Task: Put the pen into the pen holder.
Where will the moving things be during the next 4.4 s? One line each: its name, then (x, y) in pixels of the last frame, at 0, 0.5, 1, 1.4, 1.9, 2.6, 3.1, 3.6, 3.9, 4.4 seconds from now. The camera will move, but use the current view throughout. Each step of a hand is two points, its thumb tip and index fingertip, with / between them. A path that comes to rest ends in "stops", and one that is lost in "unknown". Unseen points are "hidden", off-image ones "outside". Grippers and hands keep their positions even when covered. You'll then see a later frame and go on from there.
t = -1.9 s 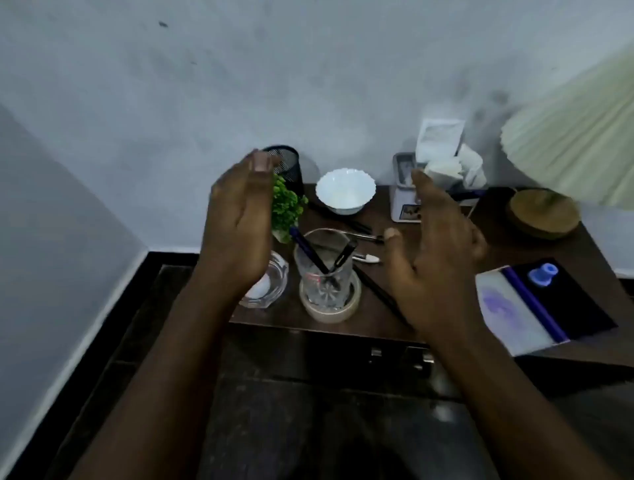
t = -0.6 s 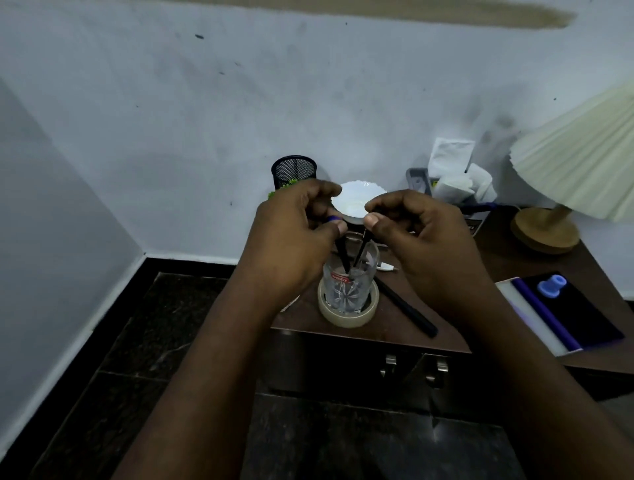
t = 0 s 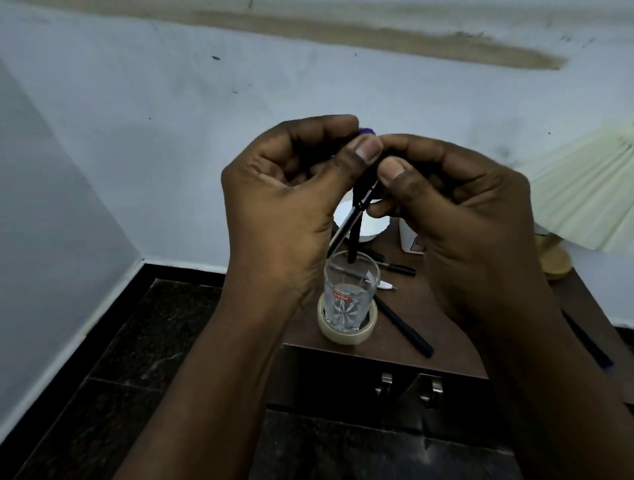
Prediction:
black pen with blue cap: (358, 203) (358, 260) (378, 243) (349, 230) (330, 227) (362, 239) (369, 248) (377, 253) (380, 254) (317, 218)
clear pen with black cap: (355, 213) (363, 272) (384, 249) (357, 237) (339, 236) (371, 245) (376, 256) (384, 266) (388, 260) (325, 220)
black pen with blue cap: (402, 327) (402, 327) (402, 327) (402, 327) (407, 290) (403, 244) (387, 263) (397, 270) (401, 264) (336, 222)
left hand: (366, 157)/(351, 134) (381, 216)/(379, 189) (387, 254)/(391, 253) (365, 234)/(371, 238) (344, 227)/(353, 228) (377, 235)/(386, 242) (383, 249)/(394, 256) (394, 251)/(402, 259) (403, 275)/(406, 280) (342, 231)/(347, 234)
right hand: (392, 170)/(384, 146) (397, 208)/(393, 190) (413, 209)/(412, 199) (426, 224)/(419, 227) (404, 292)/(419, 299) (437, 229)/(434, 209) (399, 227)/(396, 200) (393, 211)/(381, 211) (396, 208)/(385, 208) (388, 288)/(380, 273)

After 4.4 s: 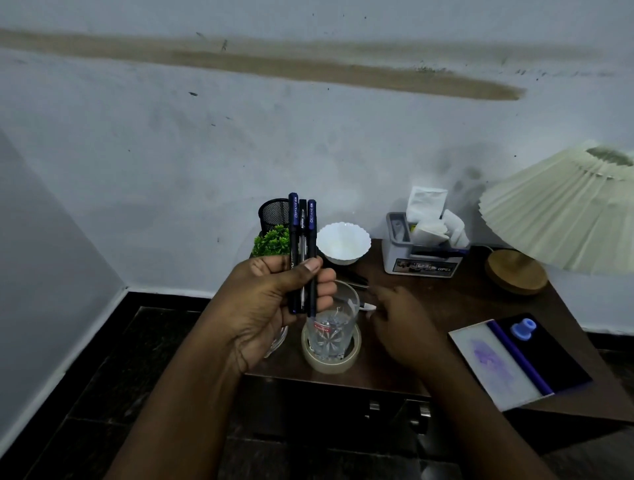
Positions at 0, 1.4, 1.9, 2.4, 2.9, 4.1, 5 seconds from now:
black pen with blue cap: (294, 252) (333, 273) (290, 253) (294, 252) (326, 261) (350, 273) (280, 244)
clear pen with black cap: (302, 253) (342, 276) (299, 255) (302, 255) (335, 264) (358, 278) (289, 247)
black pen with blue cap: (312, 257) (354, 280) (309, 256) (312, 255) (345, 265) (372, 281) (297, 246)
grey pen with white tip: (349, 304) (361, 289) (320, 259) (322, 257) (355, 267) (383, 286) (305, 245)
clear pen with black cap: (361, 286) (361, 286) (361, 286) (384, 274) (370, 274) (385, 284) (314, 246)
left hand: (318, 267)/(325, 266) (355, 290)/(364, 285) (314, 265)/(319, 263) (316, 265)/(322, 262) (346, 278)/(355, 273) (384, 324)/(387, 324) (324, 281)/(331, 283)
right hand: (371, 312)/(364, 296) (373, 243)/(367, 224) (378, 312)/(383, 285) (388, 272)/(391, 263) (377, 234)/(365, 223) (358, 227)/(342, 229) (353, 307)/(352, 271)

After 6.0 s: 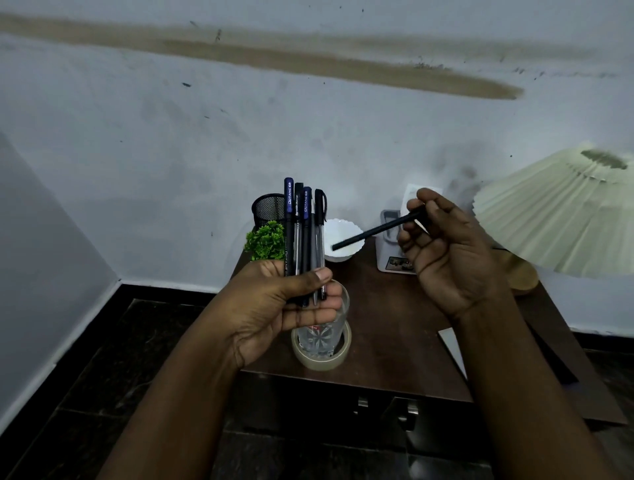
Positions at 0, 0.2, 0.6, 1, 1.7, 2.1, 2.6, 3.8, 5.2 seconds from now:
black pen with blue cap: (288, 239) (303, 245) (322, 256) (327, 260) (311, 242) (303, 242) (342, 256) (347, 273) (385, 244)
clear pen with black cap: (298, 242) (312, 249) (331, 260) (335, 264) (320, 246) (310, 245) (352, 260) (355, 273) hidden
black pen with blue cap: (306, 246) (321, 252) (339, 262) (344, 264) (328, 245) (319, 244) (361, 261) (363, 279) hidden
grey pen with white tip: (313, 249) (329, 256) (347, 266) (351, 269) (336, 249) (327, 247) (367, 267) (370, 283) (394, 258)
clear pen with black cap: (321, 244) (337, 251) (355, 265) (358, 268) (341, 244) (332, 243) (372, 262) (379, 279) hidden
slim all-black pen: (378, 230) (369, 267) (364, 275) (365, 275) (355, 253) (345, 252) (383, 276) (387, 292) hidden
black pen with blue cap: hidden hidden hidden hidden (437, 250) (434, 243) (397, 273) (397, 289) (415, 275)
left hand: (328, 278)/(334, 283) (343, 285)/(346, 289) (361, 296)/(362, 298) (364, 300)/(365, 300) (349, 277)/(352, 282) (342, 275)/(342, 279) (376, 297)/(378, 301) (392, 312)/(394, 306) (248, 210)/(249, 210)
right hand: (424, 207)/(420, 195) (397, 219)/(388, 208) (376, 226)/(360, 213) (366, 221)/(348, 218) (440, 259)/(442, 245) (477, 201)/(457, 219) (387, 200)/(355, 218) (358, 236)/(334, 235) (396, 234)/(377, 223)

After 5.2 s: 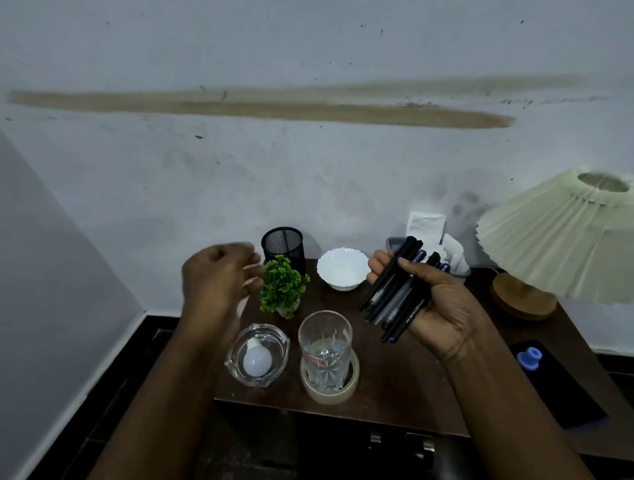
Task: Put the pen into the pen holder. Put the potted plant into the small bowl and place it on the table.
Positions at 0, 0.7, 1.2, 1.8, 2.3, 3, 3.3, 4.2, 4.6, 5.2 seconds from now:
black pen with blue cap: (384, 276) (390, 281) (539, 204) (459, 257) (413, 267) hidden hidden hidden hidden hidden
grey pen with white tip: (394, 290) (402, 293) (555, 238) (479, 287) hidden hidden hidden hidden hidden hidden
black pen with blue cap: (414, 308) (422, 308) (582, 262) (506, 302) (471, 294) hidden hidden hidden hidden hidden
black mesh pen holder: (283, 248) (289, 234) (415, 311) (450, 376) (422, 362) (411, 353) (377, 334) (281, 234) (284, 246) (292, 261)
left hand: (253, 249)/(254, 249) (306, 247)/(277, 209) (458, 333)/(360, 210) (481, 394)/(388, 256) (461, 375)/(370, 245) (441, 362)/(364, 238) (411, 339)/(328, 222) (302, 246)/(260, 185) (306, 261)/(260, 200) (315, 283)/(287, 242)
right hand: (393, 267)/(376, 255) (407, 263)/(391, 252) (547, 199)/(541, 177) (464, 247)/(453, 228) (416, 283)/(399, 258) (412, 272)/(391, 259) (456, 212)/(407, 223) (408, 257)/(390, 254) (402, 264)/(388, 257) (406, 257)/(392, 251)

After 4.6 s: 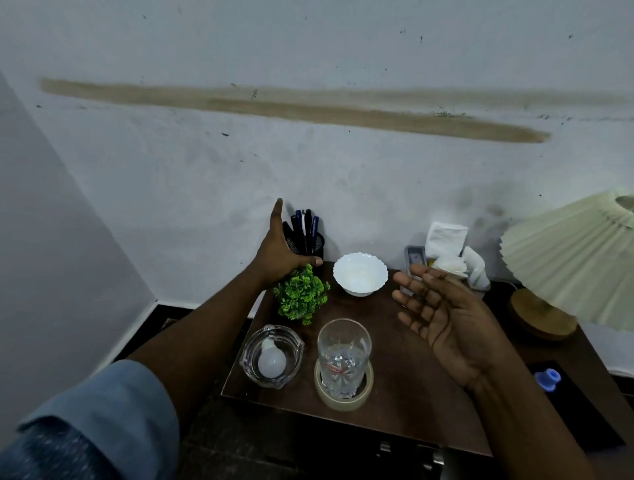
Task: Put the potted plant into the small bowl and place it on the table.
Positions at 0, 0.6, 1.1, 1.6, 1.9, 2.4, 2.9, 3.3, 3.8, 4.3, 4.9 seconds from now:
black mesh pen holder: (305, 250) (312, 262) stops
small green potted plant: (301, 294) (304, 291) (348, 254) (464, 286) (471, 278) (595, 211) (518, 226) (438, 273) (420, 287) (421, 291) (390, 250)
small white scalloped bowl: (360, 274) (360, 274) (360, 274) (363, 274) (361, 276) (368, 209) (415, 317) (411, 319) (410, 320) (403, 313) (375, 281)
left hand: (324, 265)/(281, 201) (335, 289)/(306, 245) (347, 260)/(360, 227) (344, 297)/(343, 275) (358, 301)/(347, 289) (378, 227)/(344, 200) (380, 296)/(433, 287) (378, 292)/(429, 285) (370, 291)/(435, 286) (362, 285)/(423, 281) (337, 262)/(387, 262)
right hand: (425, 277)/(410, 268) (431, 271)/(416, 263) (402, 284)/(421, 244) (446, 265)/(458, 252) (462, 256)/(471, 249) (616, 195)/(600, 188) (532, 200)/(527, 176) (436, 277)/(440, 231) (431, 296)/(426, 255) (452, 297)/(451, 194) (420, 279)/(408, 289)

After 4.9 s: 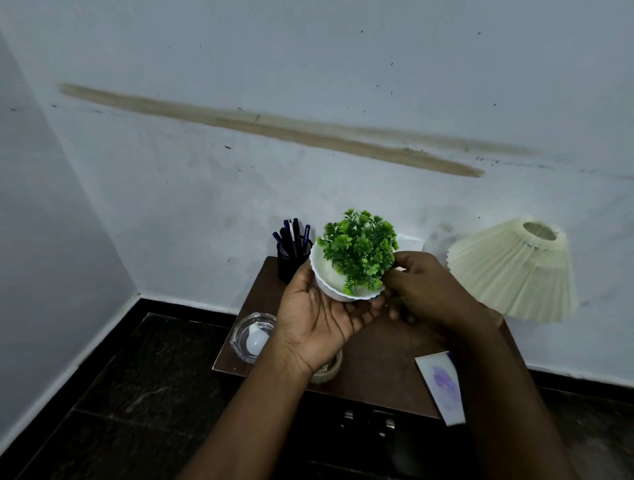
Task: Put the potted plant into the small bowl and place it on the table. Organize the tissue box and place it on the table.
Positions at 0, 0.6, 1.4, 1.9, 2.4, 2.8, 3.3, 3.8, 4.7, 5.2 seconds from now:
small green potted plant: (359, 250) (342, 253) (341, 262) (347, 260) stops
grey tissue box with tissues: (409, 250) (409, 250) (409, 250) (409, 250) (409, 250) (465, 291) (464, 299) (449, 300) (428, 296) (431, 296)
left hand: (319, 257)/(357, 260) (273, 246)/(293, 248) (321, 254)/(332, 269) (313, 249)/(336, 271) (338, 206)/(350, 215) (430, 278)/(427, 283) (390, 276)/(404, 283) (408, 297)/(400, 277) (402, 284)/(397, 280) (403, 286)/(403, 280)
right hand: (379, 272)/(370, 279) (360, 274)/(355, 273) (356, 285)/(349, 283) (352, 294)/(344, 282) (411, 286)/(404, 290) (423, 307)/(430, 293) (424, 308)/(433, 288) (428, 289)/(432, 299) (436, 292)/(440, 297) (436, 296)/(440, 298)

